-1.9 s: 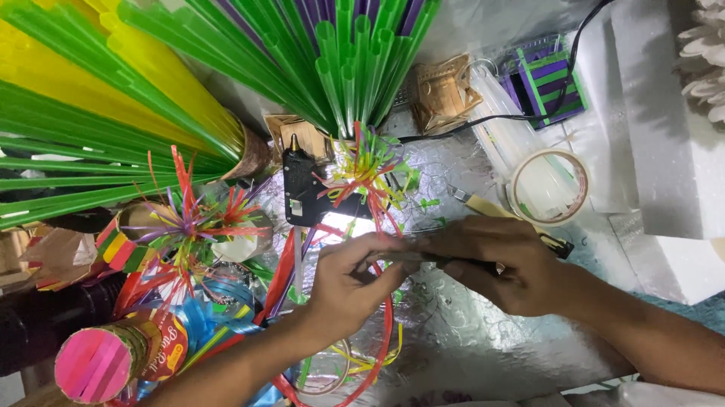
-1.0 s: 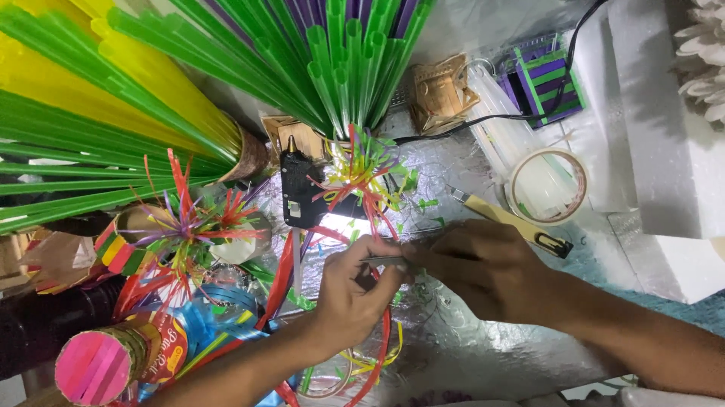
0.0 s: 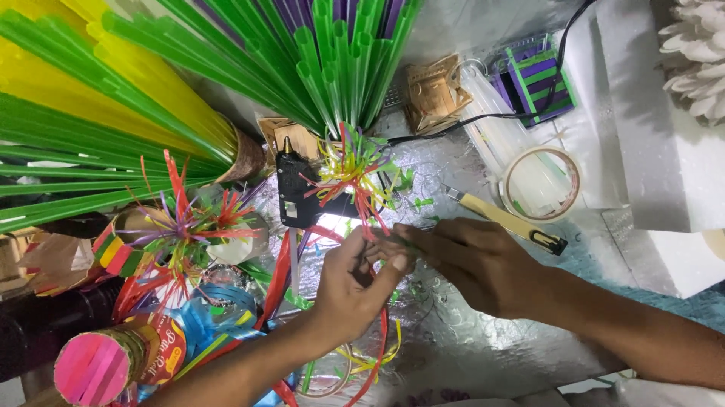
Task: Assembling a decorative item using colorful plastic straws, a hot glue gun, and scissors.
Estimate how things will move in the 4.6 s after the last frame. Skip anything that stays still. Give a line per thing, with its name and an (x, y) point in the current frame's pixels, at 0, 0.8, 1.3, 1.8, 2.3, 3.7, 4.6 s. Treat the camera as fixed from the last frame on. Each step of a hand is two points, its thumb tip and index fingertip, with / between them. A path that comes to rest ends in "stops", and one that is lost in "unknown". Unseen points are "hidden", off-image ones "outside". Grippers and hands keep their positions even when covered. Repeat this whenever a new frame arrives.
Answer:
metal scissors with black handles: (399, 243) (392, 245) (401, 259) (396, 259) (400, 261) (395, 259) (402, 257)
small green straw piece: (399, 248) (394, 252) (405, 263) (405, 268) (408, 269) (403, 270) (396, 263)
left hand: (400, 259)/(401, 256) (392, 256)/(402, 259) (399, 265)/(405, 258) (397, 265)/(407, 272) (397, 271)/(405, 275) (398, 266)/(407, 267) (396, 265)/(398, 276)
right hand: (429, 259)/(401, 232) (422, 263)/(400, 247) (429, 270)/(402, 248) (435, 273)/(406, 255) (428, 277)/(409, 257) (435, 273)/(405, 255) (432, 272)/(407, 250)

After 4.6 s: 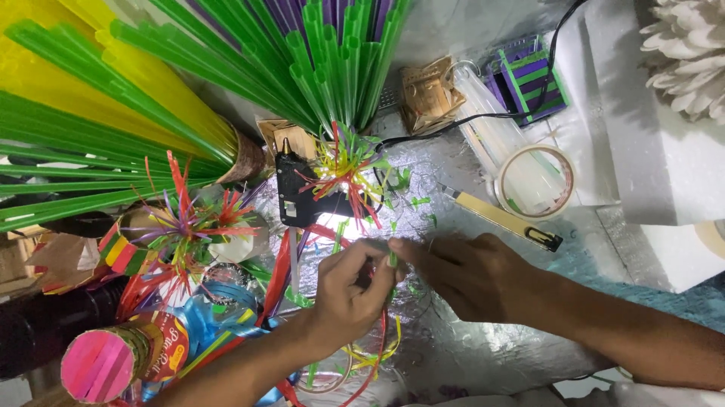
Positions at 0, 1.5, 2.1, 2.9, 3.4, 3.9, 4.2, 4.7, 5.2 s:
metal scissors with black handles: (399, 253) (397, 258) (416, 252) (398, 243) (422, 258) (395, 247) (410, 247) (404, 253) (390, 242)
small green straw piece: (393, 259) (401, 261) (396, 248) (396, 246) (402, 254) (395, 256) (399, 244) (399, 261) (392, 254)
left hand: (393, 261)/(395, 271) (396, 264)/(404, 260) (394, 261)/(398, 266) (391, 255)/(389, 267) (389, 255)/(398, 262) (391, 255)/(395, 262) (392, 258)/(389, 272) (390, 260)/(399, 254) (388, 253)/(385, 265)
right hand: (429, 268)/(403, 246) (432, 270)/(404, 250) (424, 265)/(403, 235) (423, 255)/(395, 237) (419, 269)/(387, 244) (431, 252)/(393, 240) (425, 258)/(400, 233) (425, 264)/(392, 243) (432, 242)/(392, 237)

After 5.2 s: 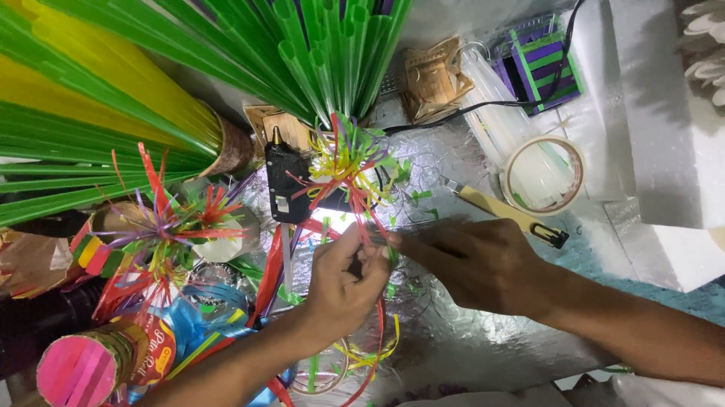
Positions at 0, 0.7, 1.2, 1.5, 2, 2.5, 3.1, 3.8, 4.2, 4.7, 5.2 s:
metal scissors with black handles: (391, 243) (392, 249) (424, 255) (407, 256) (396, 240) (423, 258) (393, 240) (430, 260) (406, 256) (398, 236) (427, 247)
small green straw piece: (392, 254) (397, 259) (401, 251) (404, 263) (402, 251) (406, 258) (401, 251) (404, 259) (406, 263) (394, 243) (393, 245)
left hand: (387, 253)/(385, 266) (390, 256)/(391, 264) (386, 257)/(384, 272) (391, 261)/(399, 259) (392, 256)/(390, 266) (389, 259)/(378, 278) (391, 256)/(372, 277) (391, 263)/(389, 275) (389, 263)/(383, 277) (389, 250)/(376, 266) (383, 253)/(382, 261)
right hand: (435, 243)/(394, 238) (434, 254)/(399, 246) (427, 267)/(407, 222) (427, 267)/(399, 244) (434, 244)/(401, 232) (426, 269)/(396, 236) (435, 235)/(401, 240) (435, 271)/(406, 235) (441, 264)/(407, 248) (443, 228)/(399, 234) (438, 262)/(419, 223)

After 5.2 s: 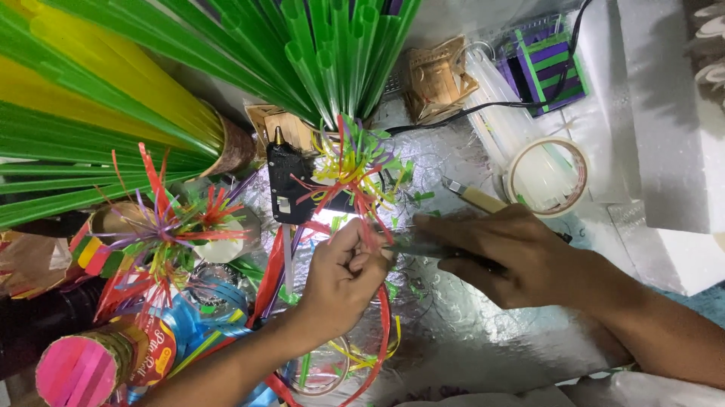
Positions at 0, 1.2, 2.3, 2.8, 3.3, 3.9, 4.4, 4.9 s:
metal scissors with black handles: (431, 250) (404, 242) (415, 257) stops
small green straw piece: (395, 246) (401, 252) (415, 256) hidden hidden hidden hidden hidden
multicolored shredded straw flower: (350, 170) (350, 170) (350, 170) (350, 170) (350, 170) (349, 165) (349, 165) (370, 183)
left hand: (385, 254)/(384, 262) (393, 258)/(384, 274) (401, 252)/(394, 258) (358, 208)/(342, 207) (349, 198)/(314, 126) (340, 182)/(312, 127) (337, 180)/(333, 131) (331, 162)/(365, 134)
right hand: (442, 264)/(422, 225) (445, 244)/(411, 243) (422, 265)/(422, 252) (412, 238)/(410, 226) (419, 250)/(399, 238) (419, 248)/(398, 241) (415, 244)/(392, 246) (422, 232)/(401, 223)

